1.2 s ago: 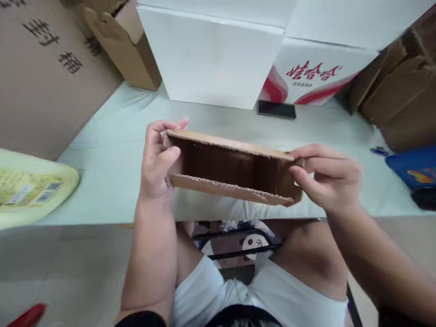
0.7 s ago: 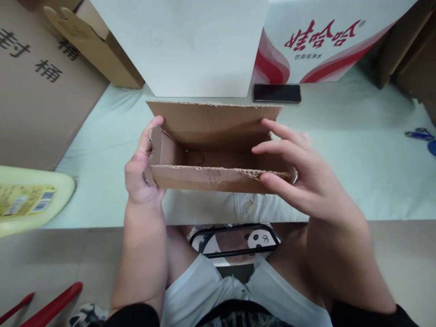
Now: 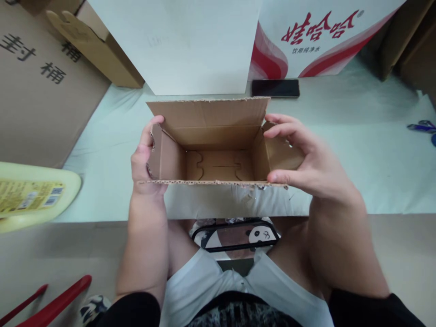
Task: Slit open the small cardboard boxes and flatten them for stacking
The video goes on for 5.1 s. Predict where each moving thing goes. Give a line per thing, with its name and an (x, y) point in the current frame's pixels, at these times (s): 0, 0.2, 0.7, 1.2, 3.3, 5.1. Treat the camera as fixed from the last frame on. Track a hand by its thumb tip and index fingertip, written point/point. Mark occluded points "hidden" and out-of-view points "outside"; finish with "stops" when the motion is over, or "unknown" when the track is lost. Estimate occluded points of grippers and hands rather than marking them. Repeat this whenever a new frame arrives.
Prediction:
small brown cardboard box with clear tape: (218, 147) (219, 152) (214, 146) (213, 154) (211, 130) (239, 144)
white utility knife: hidden hidden (262, 182) (262, 182) (262, 182) (319, 152)
left hand: (139, 143)/(160, 120) (180, 154)/(168, 127) (181, 149)/(168, 133) (174, 151)/(168, 142) unknown
right hand: (260, 180)/(262, 141) (265, 193)/(267, 122) (256, 150)/(246, 145) (280, 145)/(253, 137) (232, 171)/(223, 171) (272, 136)/(261, 137)

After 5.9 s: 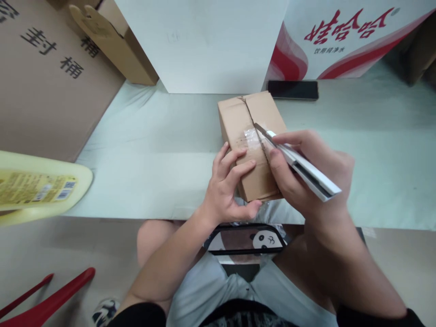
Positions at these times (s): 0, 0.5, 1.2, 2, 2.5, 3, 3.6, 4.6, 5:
white utility knife: (300, 163) (298, 162) (299, 162) (299, 162) (296, 163) (295, 163) (301, 159) (308, 177) (324, 177)
right hand: (273, 151)/(270, 147) (275, 150)/(268, 146) (273, 151)/(271, 147) (273, 152)/(271, 146) (271, 152)/(270, 150) (268, 150)/(270, 148) (278, 150)/(287, 135) (272, 156)/(271, 160) (284, 149)/(275, 160)

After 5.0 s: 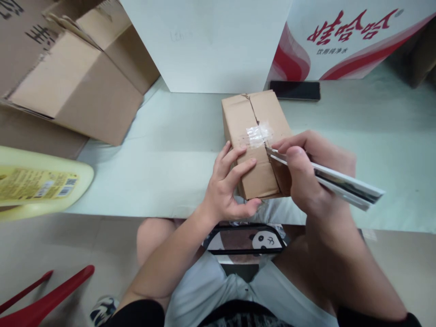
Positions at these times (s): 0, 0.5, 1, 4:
small brown cardboard box with clear tape: (257, 143) (258, 143) (261, 143) (224, 126)
white utility knife: (326, 177) (349, 181) (353, 174) (317, 148)
right hand: (286, 148)/(277, 160) (315, 144)/(286, 162) (372, 146)/(334, 173) (287, 147)/(274, 123)

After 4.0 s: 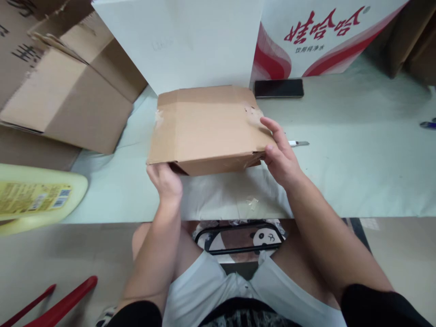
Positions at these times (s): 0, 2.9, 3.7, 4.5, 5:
small brown cardboard box with clear tape: (208, 129) (212, 140) (207, 100) (222, 100) hidden
right hand: (267, 145)/(257, 122) (305, 123)/(265, 136) (262, 141)/(261, 130) (257, 181)/(251, 176) unknown

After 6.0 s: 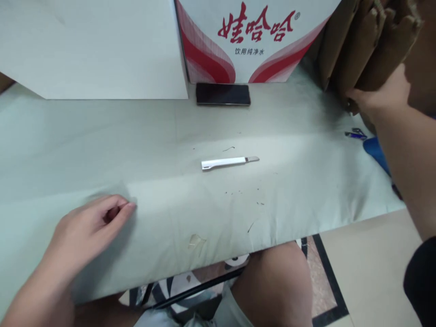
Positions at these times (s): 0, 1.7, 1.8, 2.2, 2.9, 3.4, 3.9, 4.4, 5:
stack of flattened brown cardboard boxes: (368, 45) (337, 48) (335, 47) (340, 38) (355, 44) stops
left hand: (130, 207)/(120, 221) (126, 203)/(118, 223) (127, 202)/(120, 221) (126, 203)/(118, 222) (116, 212)/(114, 225) outside outside unknown
right hand: (342, 100)/(377, 74) (332, 63)/(340, 47) (325, 63)/(336, 50) (323, 62)/(333, 54) (274, 167)/(266, 144) (132, 236)/(105, 212) unknown

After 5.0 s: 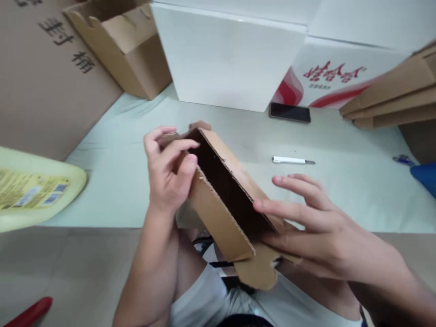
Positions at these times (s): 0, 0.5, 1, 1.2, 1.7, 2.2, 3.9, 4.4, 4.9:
white utility knife: (292, 161) (292, 161) (292, 161) (292, 161) (292, 161) (292, 161) (327, 175) (307, 176) (310, 178)
small brown cardboard box with striped tear mark: (225, 200) (230, 160) (224, 166) (229, 167) (203, 136) (234, 127) (241, 156) stops
left hand: (189, 154)/(192, 150) (203, 161)/(184, 157) (215, 155)/(206, 137) (213, 155)/(219, 146) (155, 143)/(168, 133) (223, 153)/(227, 158) (274, 206)/(279, 177) (272, 207)/(278, 178) (273, 207)/(275, 180)
right hand: (281, 240)/(261, 239) (309, 170)/(291, 144) (298, 170)/(278, 159) (287, 173)/(275, 165) (285, 159)/(269, 146) (295, 180)/(284, 151) (322, 174)/(321, 173) (308, 176)/(297, 182) (309, 178)/(302, 185)

